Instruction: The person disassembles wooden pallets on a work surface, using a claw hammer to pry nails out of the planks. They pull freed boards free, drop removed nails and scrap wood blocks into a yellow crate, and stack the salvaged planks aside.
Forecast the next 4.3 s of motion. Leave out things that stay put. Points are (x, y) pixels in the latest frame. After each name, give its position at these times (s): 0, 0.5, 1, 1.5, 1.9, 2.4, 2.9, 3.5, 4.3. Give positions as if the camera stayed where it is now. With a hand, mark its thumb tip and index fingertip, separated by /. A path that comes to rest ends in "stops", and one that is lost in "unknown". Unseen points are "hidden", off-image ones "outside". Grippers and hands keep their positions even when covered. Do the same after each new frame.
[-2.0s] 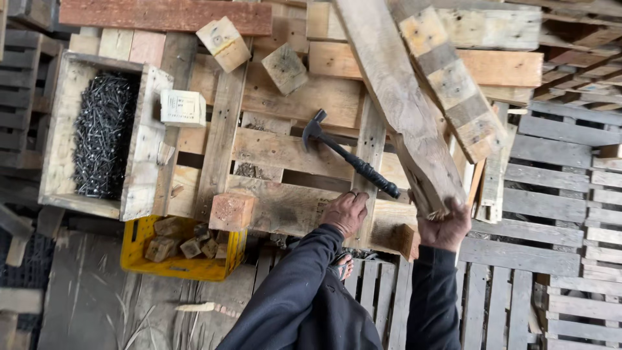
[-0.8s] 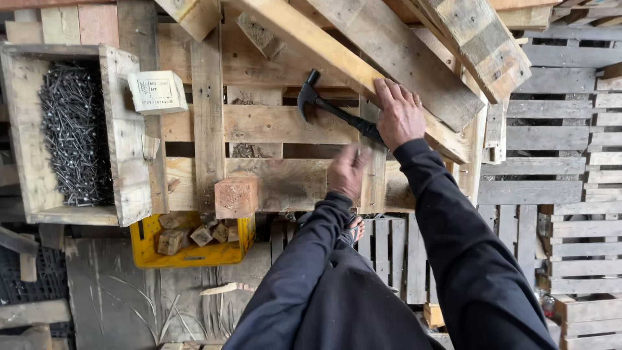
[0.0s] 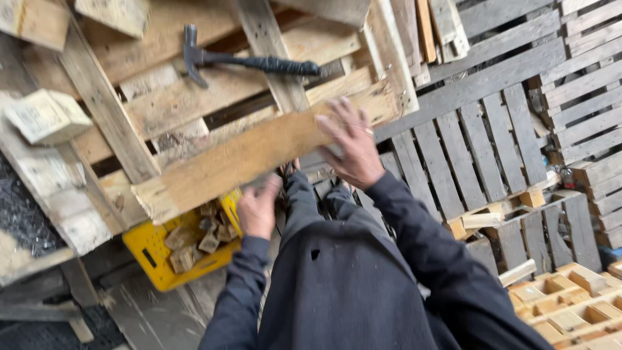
yellowish plank with a knot: (264, 151) (278, 145) (271, 147) (264, 143) (270, 143) (275, 144) (280, 146) (290, 141) (293, 143)
left hand: (271, 172)/(266, 181) (349, 144)/(321, 90) (356, 100)/(342, 100) (354, 100)/(348, 101) (340, 103)/(343, 91) (278, 181)/(227, 128) (242, 192)/(213, 142) (364, 151)/(340, 95) (359, 148)/(342, 108)
right hand: (322, 148)/(325, 113) (383, 112)/(379, 83) (366, 96)/(385, 89) (372, 94)/(389, 100) (401, 62)/(389, 48) (367, 146)/(373, 91) (376, 138)/(374, 93) (365, 137)/(358, 91) (363, 141)/(355, 95)

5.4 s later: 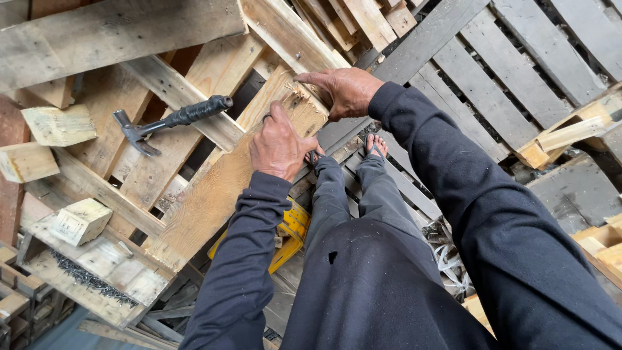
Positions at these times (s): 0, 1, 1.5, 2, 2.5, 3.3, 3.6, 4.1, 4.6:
yellowish plank with a knot: (236, 175) (213, 186) stops
claw hammer with black grip: (170, 121) (170, 121) (164, 105) (219, 123) (456, 189) (392, 169) (375, 159) (412, 209) outside
handful of nails: hidden (224, 149) (171, 180) (185, 247) (311, 256) (298, 93) (304, 95) (263, 92) (258, 94)
left hand: (314, 136)/(277, 110) (205, 139)/(211, 121) (162, 170)/(163, 159) (177, 246)/(179, 240) (300, 248)/(313, 236) (306, 88)/(304, 76) (316, 91)/(311, 81) (267, 82)/(268, 77) (255, 80)/(251, 78)
right hand: (333, 122)/(297, 73) (248, 84)/(224, 60) (209, 96)/(197, 84) (292, 148)/(294, 114) (447, 206)/(458, 204) (391, 198)/(398, 197) (380, 196)/(389, 191) (364, 221)/(367, 197) (547, 256)/(526, 218)

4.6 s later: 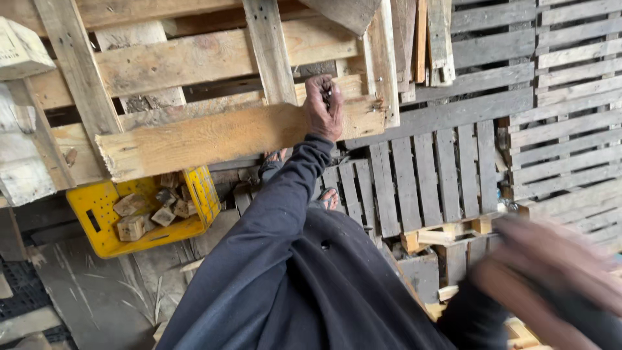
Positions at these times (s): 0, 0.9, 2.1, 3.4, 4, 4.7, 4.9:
claw hammer with black grip: (578, 311) (584, 245) (386, 170) (391, 188) (395, 178) (582, 245) (464, 211)
handful of nails: (327, 94) (324, 87) (333, 80) (350, 124) (331, 109) (309, 89) hidden
left hand: (335, 85)/(329, 81) (331, 82)/(329, 82) (342, 74)/(343, 79) (359, 129)/(359, 120) (311, 90)/(307, 79) (316, 91)/(311, 77) (312, 94)/(308, 78)
right hand: (523, 258)/(517, 240) (572, 246)/(571, 235) (380, 199)/(380, 204) (378, 215)/(378, 215) (398, 201)/(396, 207) (546, 245)/(516, 241) (431, 205)/(427, 216)

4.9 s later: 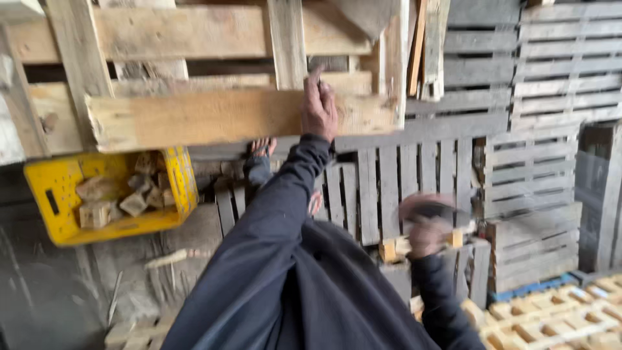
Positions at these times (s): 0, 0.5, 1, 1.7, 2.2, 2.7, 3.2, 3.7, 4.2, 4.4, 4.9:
yellowish plank with a knot: (243, 116) (243, 116) (243, 116) (243, 116) (270, 104) (271, 110) (272, 117) (273, 117) (272, 117) (277, 116) (284, 118)
claw hammer with black grip: (462, 216) (475, 228) (377, 130) (353, 82) stops
left hand: (323, 88)/(322, 71) (325, 86)/(326, 79) (327, 76)/(329, 70) (167, 145)/(120, 89) (242, 140)/(217, 74) (243, 140)/(215, 79) (243, 149)/(214, 85) (254, 149)/(231, 87) (254, 149)/(232, 87) (258, 149)/(234, 85) (124, 168)/(100, 159)
right hand: (432, 208)/(426, 218) (450, 218)/(443, 211) (372, 162)/(380, 168) (297, 152)/(293, 143) (277, 147)/(289, 120) (262, 125)/(272, 95) (272, 142)/(285, 96) (268, 142)/(290, 90) (268, 141)/(288, 91) (283, 137)/(280, 111) (251, 189)/(267, 162)

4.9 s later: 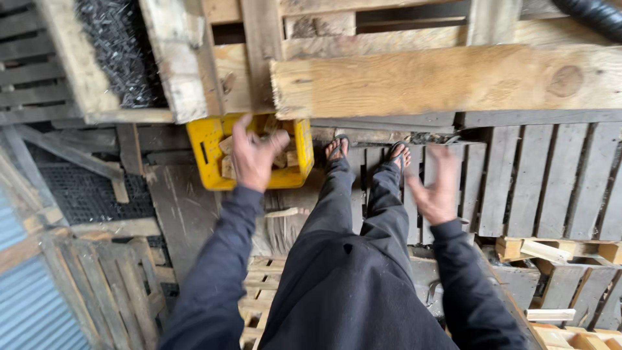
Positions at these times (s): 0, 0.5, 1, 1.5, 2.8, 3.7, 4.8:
yellowish plank with a knot: (457, 81) (457, 81) (457, 88) (465, 92) (452, 93) (453, 78) (453, 78)
claw hammer with black grip: (588, 12) (588, 12) (588, 12) (588, 12) (588, 12) outside (494, 248)
handful of nails: hidden hidden hidden hidden hidden (417, 144) (408, 196)
reddish wooden block: hidden hidden (305, 19) outside stops
left hand: (285, 133)/(262, 122) (312, 117)/(270, 66) (309, 127)/(285, 55) (305, 136)/(281, 65) (417, 129)/(408, 50) (405, 122)/(413, 118) (414, 170)/(411, 178)
right hand: (402, 166)/(429, 136) (335, 105)/(334, 74) (313, 60)/(350, 12) (329, 154)/(334, 128) (429, 104)/(442, 68) (568, 14)/outside (446, 263)/(451, 264)

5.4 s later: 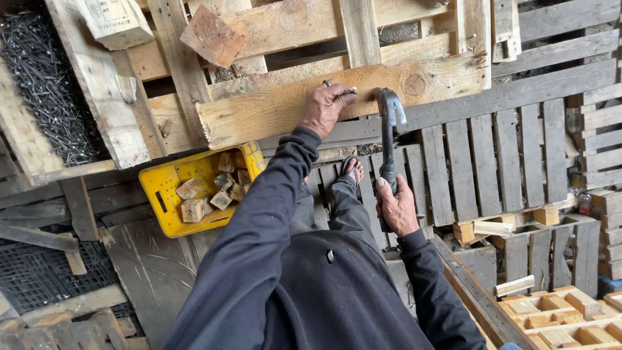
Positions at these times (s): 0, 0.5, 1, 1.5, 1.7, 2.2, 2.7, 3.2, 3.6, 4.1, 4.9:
claw hammer with black grip: (388, 156) (397, 159) (429, 175) (480, 158) (462, 217) (507, 281) (582, 275) (443, 163) (399, 145) (398, 148) (379, 151)
handful of nails: (346, 93) (351, 104) hidden hidden hidden hidden (316, 66) (302, 76) (309, 106) (312, 116) (323, 88)
left hand: (356, 99)/(355, 94) (359, 108)/(362, 100) (353, 82)/(356, 69) (328, 60)/(326, 56) (331, 59)/(328, 54) (328, 58)/(325, 54) (322, 48)/(322, 57) (288, 63)/(304, 63) (298, 93)/(305, 83) (302, 96)/(303, 98) (332, 91)/(331, 81)
right hand: (380, 181)/(382, 187) (391, 194)/(392, 194) (418, 211)/(416, 207) (431, 187)/(426, 187) (412, 188)/(413, 187) (467, 216)/(457, 194) (534, 228)/(517, 195) (424, 195)/(418, 184) (396, 166)/(398, 173) (395, 169)/(394, 175) (376, 175)/(377, 183)

